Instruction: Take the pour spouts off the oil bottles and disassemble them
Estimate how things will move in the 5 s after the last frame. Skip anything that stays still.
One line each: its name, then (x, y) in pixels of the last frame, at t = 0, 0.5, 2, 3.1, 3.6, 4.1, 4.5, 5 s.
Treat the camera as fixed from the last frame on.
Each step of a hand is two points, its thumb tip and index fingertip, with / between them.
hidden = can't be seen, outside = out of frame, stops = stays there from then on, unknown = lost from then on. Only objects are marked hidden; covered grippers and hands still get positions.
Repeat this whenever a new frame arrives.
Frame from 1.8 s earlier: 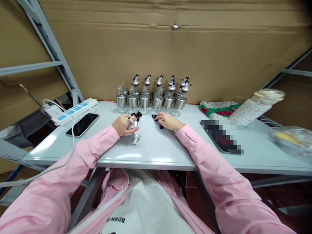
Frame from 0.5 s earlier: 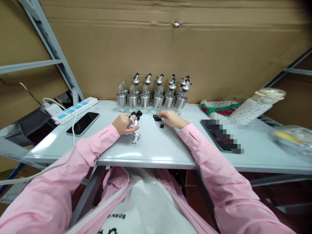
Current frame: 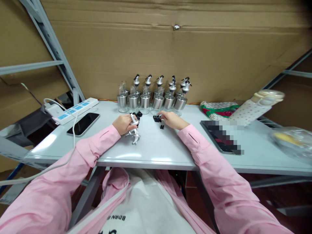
silver pour spout body: (135, 120) (135, 121) (142, 124) (144, 121) (143, 122) (146, 125) (146, 124) (147, 126)
black ribbed spout stopper: hidden hidden (138, 124) (140, 121) (139, 122) (143, 130) stops
left hand: (137, 125)/(137, 123) (139, 126)/(137, 123) (142, 129)/(142, 123) (142, 128)/(142, 118) (141, 128)/(142, 119) (146, 134)/(147, 126) (146, 132)/(148, 127) (147, 135)/(149, 127)
right hand: (166, 118)/(157, 115) (160, 115)/(154, 110) (147, 124)/(150, 124) (150, 120)/(152, 124) (150, 122)/(151, 125) (150, 121)/(148, 121) (151, 120)/(150, 123) (151, 118)/(152, 124)

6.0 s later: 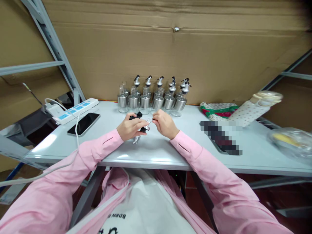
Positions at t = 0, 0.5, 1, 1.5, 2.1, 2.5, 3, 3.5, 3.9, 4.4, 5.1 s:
silver pour spout body: (147, 125) (147, 126) (145, 126) (142, 121) stops
black ribbed spout stopper: (143, 129) (143, 129) (141, 129) (139, 124) stops
small black spout tip cap: hidden hidden (154, 120) (159, 110) (163, 122) (165, 126) (164, 127) stops
left hand: (146, 134)/(148, 125) (147, 134)/(149, 124) (143, 134)/(146, 122) (141, 129)/(142, 119) stops
right hand: (153, 121)/(151, 122) (153, 121)/(151, 122) (155, 122)/(152, 122) (159, 111)/(159, 111) (163, 124)/(163, 122) (167, 128)/(166, 126) (167, 129)/(165, 127) (167, 130)/(165, 127) (166, 131)/(163, 127) (166, 129)/(161, 125) (165, 131)/(159, 126)

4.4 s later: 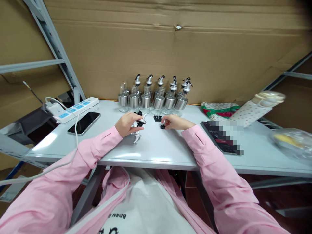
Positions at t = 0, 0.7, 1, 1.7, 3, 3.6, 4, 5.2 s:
left hand: (143, 129)/(143, 118) (143, 129)/(143, 119) (143, 129)/(144, 119) (143, 129)/(143, 119) (142, 127)/(148, 117) (141, 124)/(143, 120) (140, 125)/(142, 123) (144, 126)/(140, 128)
right hand: (166, 128)/(162, 125) (165, 130)/(160, 126) (163, 130)/(159, 128) (163, 130)/(160, 126) (152, 121)/(147, 118) (151, 123)/(149, 119) (147, 127)/(146, 122) (147, 126)/(148, 121)

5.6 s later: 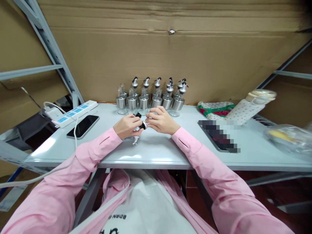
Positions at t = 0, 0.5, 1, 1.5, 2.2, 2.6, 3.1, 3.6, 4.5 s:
black ribbed spout stopper: (142, 126) (141, 126) (141, 125) (140, 127) (139, 122) (140, 122) (140, 122) (138, 122) (137, 120)
left hand: (142, 127)/(138, 129) (142, 128)/(137, 129) (141, 128)/(136, 130) (141, 128)/(136, 131) (139, 125)/(139, 124) (141, 126)/(140, 122) (139, 126)/(140, 121) (137, 124)/(138, 122) (139, 115)/(134, 125)

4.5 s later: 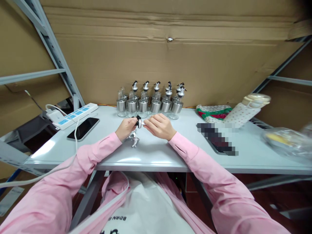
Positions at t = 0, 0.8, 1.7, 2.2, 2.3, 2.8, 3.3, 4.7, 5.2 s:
silver pour spout body: (141, 123) (143, 127) (135, 120) (141, 120) (141, 120) (144, 123) (141, 119) (140, 119) (138, 129)
black ribbed spout stopper: (137, 123) (138, 127) (131, 120) (136, 120) (137, 121) (139, 123) (135, 119) (128, 120) (127, 120)
left hand: (139, 117)/(134, 127) (139, 130)/(137, 128) (134, 115)/(133, 129) (138, 119)/(134, 126) (138, 119)/(134, 126) (140, 127)/(137, 124) (135, 120)/(135, 121) (128, 117)/(128, 116) (139, 142)/(142, 128)
right hand: (145, 127)/(145, 123) (143, 129)/(144, 128) (139, 123)/(137, 119) (141, 122)/(143, 120) (141, 122)/(143, 121) (143, 116)/(151, 125) (141, 122)/(142, 122) (143, 124)/(141, 122) (145, 135)/(141, 131)

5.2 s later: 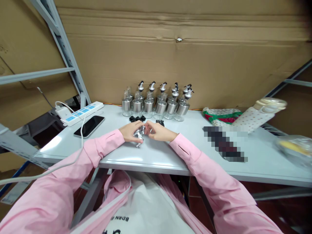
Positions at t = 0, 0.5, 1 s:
right hand: (150, 135)/(146, 132) (150, 128)/(147, 128) (150, 128)/(146, 127)

